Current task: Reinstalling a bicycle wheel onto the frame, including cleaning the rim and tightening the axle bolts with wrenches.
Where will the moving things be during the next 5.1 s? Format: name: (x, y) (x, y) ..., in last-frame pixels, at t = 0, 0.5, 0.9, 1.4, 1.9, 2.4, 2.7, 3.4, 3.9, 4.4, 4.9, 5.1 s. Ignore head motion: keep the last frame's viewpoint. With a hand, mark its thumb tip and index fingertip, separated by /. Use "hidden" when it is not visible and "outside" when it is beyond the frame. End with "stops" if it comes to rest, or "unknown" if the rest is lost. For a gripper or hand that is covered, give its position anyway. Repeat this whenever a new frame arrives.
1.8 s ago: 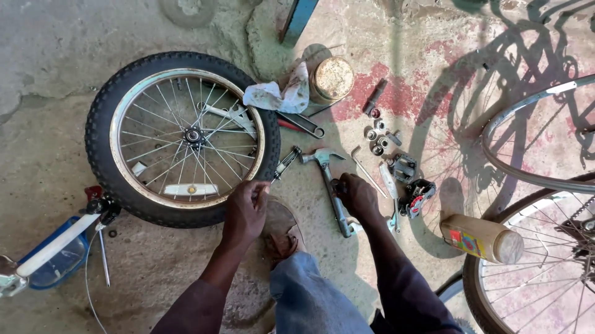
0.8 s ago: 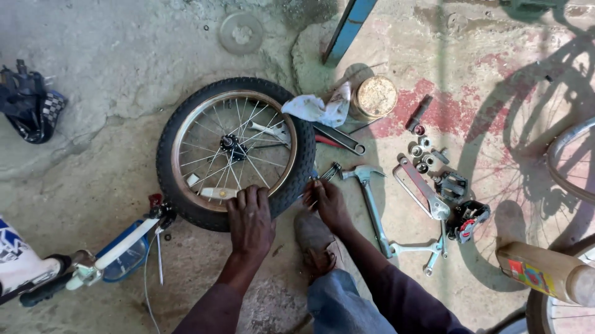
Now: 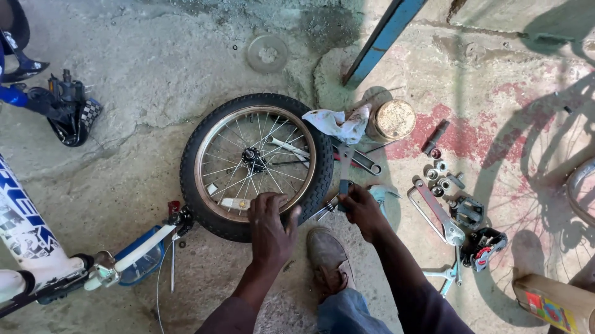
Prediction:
small bicycle wheel with black tire: (257, 167) (257, 167) (257, 167) (257, 167) (257, 167) (257, 167) (257, 167) (250, 166) (243, 148) (212, 162) (236, 163) (247, 133)
flat cone wrench with blue handle: (345, 178) (256, 176) (232, 186) (235, 194) (201, 228) (204, 248) (213, 270) (183, 277) (174, 238) (170, 232) (194, 237) (193, 219)
silver combination wrench: (290, 148) (290, 148) (290, 148) (290, 148) (308, 158) (328, 169) (185, 257) (140, 282) (150, 231) (158, 221) (170, 241) (173, 226)
left hand: (300, 207)/(288, 197) (269, 184)/(270, 182) (236, 196)/(229, 185) (238, 202)/(230, 191) (222, 232)/(219, 232) (212, 243)/(219, 257) (192, 257)/(214, 236) (176, 256)/(188, 254) (190, 208)/(205, 189) (215, 200)/(191, 185) (238, 219)/(246, 204) (247, 196)/(247, 161)
right hand: (340, 194)/(345, 198) (328, 178)/(324, 173) (324, 172)/(324, 167) (328, 168)/(331, 163) (325, 179)/(329, 173) (363, 175)/(354, 169) (271, 230)/(260, 219) (312, 167)/(303, 173) (234, 220)/(276, 176) (222, 252)/(251, 208) (261, 245)/(270, 215) (273, 217)/(296, 175)

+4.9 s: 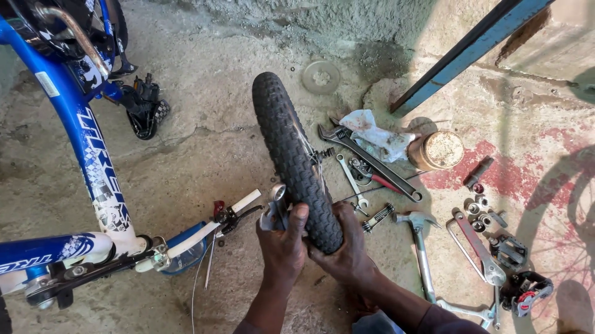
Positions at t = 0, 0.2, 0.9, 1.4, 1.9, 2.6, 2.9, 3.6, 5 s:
small bicycle wheel with black tire: (297, 162) (310, 137) (346, 111) (337, 115) stops
blue and white Trek bicycle frame: (88, 144) (88, 144) (88, 144) (88, 144) (98, 179) (56, 168) (54, 171) (81, 164) (118, 224)
flat cone wrench with blue handle: (271, 217) (283, 194) (290, 264) (285, 231) (218, 192) (211, 226) (232, 216) (265, 208) (303, 245)
silver combination wrench: (280, 202) (295, 181) (292, 255) (272, 223) (218, 188) (215, 227) (234, 217) (256, 207) (294, 242)
red-handled screwdriver: (214, 241) (214, 241) (214, 241) (214, 241) (214, 241) (214, 241) (214, 241) (214, 241) (196, 181)
left hand: (302, 210)/(305, 200) (321, 186)/(318, 157) (300, 259)/(314, 264) (287, 222)/(285, 227) (156, 288)/(125, 266) (117, 245)/(111, 247) (116, 239)/(109, 246) (172, 250)/(151, 240) (202, 188)/(193, 183)
right hand: (311, 244)/(323, 214) (325, 218)/(353, 179) (382, 141)/(391, 144) (292, 256)/(291, 231) (223, 187)/(237, 214) (212, 217)/(202, 221) (231, 211)/(223, 219) (267, 214)/(268, 217) (304, 253)/(311, 241)

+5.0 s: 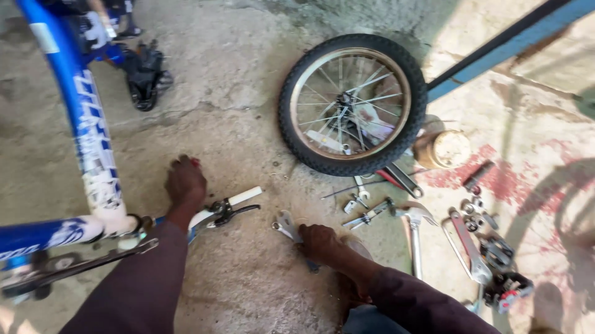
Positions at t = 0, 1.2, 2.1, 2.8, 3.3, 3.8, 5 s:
small bicycle wheel with black tire: (352, 105) (352, 105) (277, 107) (276, 100) (281, 99) (280, 97) (278, 103)
silver combination wrench: (288, 234) (304, 251) stops
red-handled screwdriver: (194, 164) (391, 231) stops
white rag: (372, 122) (372, 122) (371, 114) (472, 203) stops
large adjustable wrench: (402, 179) (402, 179) (402, 179) (402, 179) (366, 153) (386, 151) (392, 114)
red-handled pliers: (387, 176) (387, 176) (387, 176) (387, 176) (387, 176) (387, 176) (359, 167)
left hand: (199, 171)/(190, 166) (333, 184)/(331, 141) (261, 114)/(237, 96) (261, 92)/(234, 79) (269, 85)/(242, 68) (263, 86)/(237, 70) (262, 93)/(234, 72)
right hand: (298, 245)/(305, 234) (377, 167)/(362, 157) (390, 146)/(389, 137) (443, 214)/(456, 209) (395, 189)/(402, 183) (413, 188)/(428, 182) (361, 176)/(368, 152)

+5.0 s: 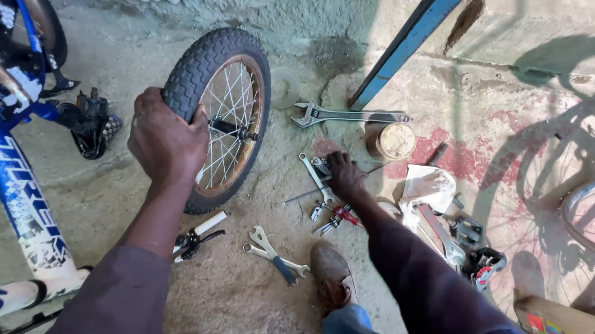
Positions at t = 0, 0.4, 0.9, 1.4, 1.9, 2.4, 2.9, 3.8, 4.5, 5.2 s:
small bicycle wheel with black tire: (219, 121) (218, 118) (216, 121) (204, 145) (198, 128) (200, 162) outside outside outside outside
red-handled pliers: (324, 167) (370, 164) (384, 172) stops
left hand: (197, 114)/(165, 99) (198, 113)/(164, 97) (195, 119)/(160, 104) (192, 164)/(159, 156) (199, 161)/(163, 154) (199, 188)/(168, 176) outside outside outside outside
right hand: (328, 175)/(329, 151) (358, 175)/(370, 161) (335, 199)/(336, 187) (271, 184)/(278, 169) (249, 166)/(253, 151) (298, 245)/(294, 229) (312, 200)/(319, 195) (277, 227)/(274, 224) outside/(175, 273) outside/(123, 287)

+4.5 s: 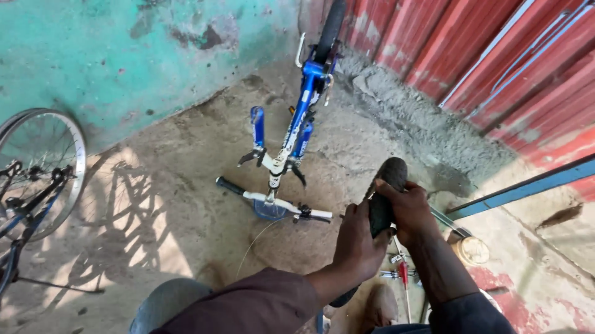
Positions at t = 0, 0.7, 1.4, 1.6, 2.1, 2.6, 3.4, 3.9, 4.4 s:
small bicycle wheel with black tire: (374, 223) (365, 209) (330, 195) (330, 193) (380, 197) (385, 200) (364, 212) (379, 207) (360, 216)
blue and white Trek bicycle frame: (297, 121) (297, 121) (303, 114) (302, 117) (306, 120) (315, 115) (307, 113) stops
left hand: (388, 236)/(372, 210) (330, 151)/(283, 112) (323, 126)/(257, 105) (313, 125)/(254, 97) (301, 114)/(243, 96) (318, 106)/(254, 94) (230, 153)/(230, 146) (231, 193)/(231, 186) (235, 197)/(231, 197)
right hand: (376, 182)/(388, 187) (355, 183)/(373, 175) (320, 175)/(339, 168) (332, 171)/(346, 163) (379, 174)/(394, 170) (385, 174)/(394, 173) (368, 190)/(375, 193) (385, 207)/(390, 204) (372, 220)/(381, 213)

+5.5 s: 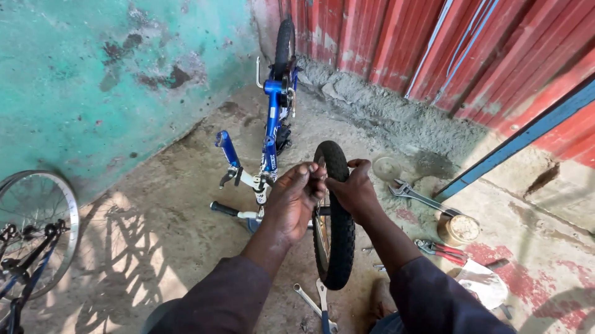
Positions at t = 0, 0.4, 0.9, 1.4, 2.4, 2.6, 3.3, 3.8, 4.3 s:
small bicycle wheel with black tire: (333, 215) (344, 212) (328, 210) (326, 213) (338, 211) (338, 228) (379, 223) (332, 181) (309, 170)
left hand: (306, 166)/(315, 165) (311, 165)/(320, 161) (309, 168)/(308, 161) (315, 168)/(307, 164) (357, 222)/(344, 208) (352, 229)/(351, 210) (359, 192)/(342, 162) (310, 169)/(339, 180) (280, 163)/(296, 178)
right hand: (326, 176)/(351, 166) (330, 178)/(354, 166) (324, 177)/(319, 161) (312, 177)/(310, 170) (349, 161)/(342, 162) (354, 165)/(354, 170) (396, 174)/(399, 184) (366, 145)/(351, 150) (355, 159)/(352, 154)

